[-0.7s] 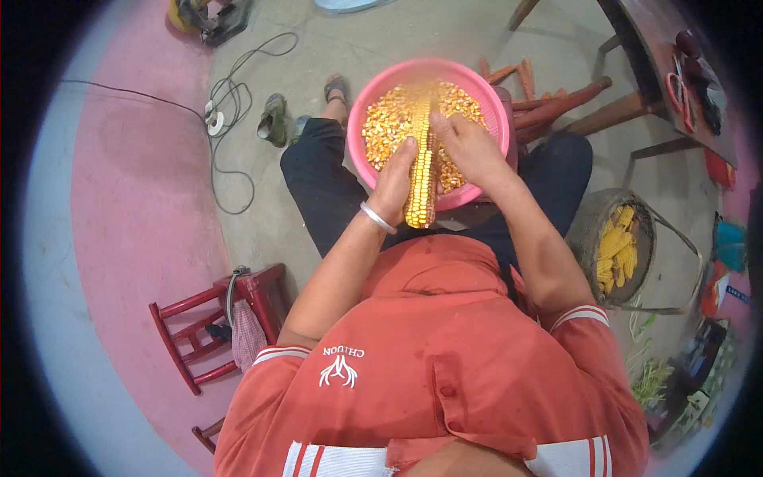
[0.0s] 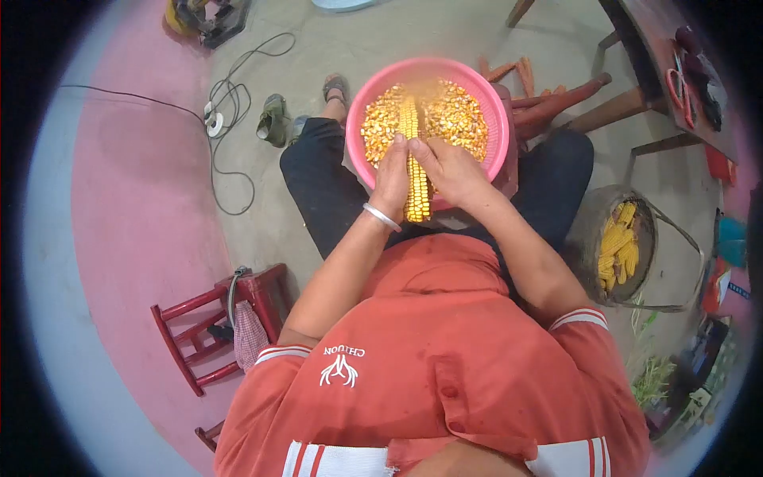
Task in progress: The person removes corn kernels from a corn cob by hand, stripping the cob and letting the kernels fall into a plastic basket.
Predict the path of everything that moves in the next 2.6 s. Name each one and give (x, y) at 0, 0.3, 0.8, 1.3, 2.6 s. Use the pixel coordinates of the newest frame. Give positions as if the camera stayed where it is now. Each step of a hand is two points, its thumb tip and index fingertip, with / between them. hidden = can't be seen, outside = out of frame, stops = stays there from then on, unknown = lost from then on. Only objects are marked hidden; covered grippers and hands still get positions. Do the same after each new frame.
partly shelled yellow corn cob: (415, 159) (416, 156) (411, 154) (402, 146) (398, 137)
left hand: (396, 135)/(426, 144) (399, 134)/(429, 140) (392, 131)/(418, 131) (383, 125)/(412, 119) (377, 113)/(405, 107)
right hand: (415, 144)/(428, 161) (429, 137)/(432, 153) (416, 150)/(427, 169) (440, 125)/(452, 136) (453, 115)/(464, 112)

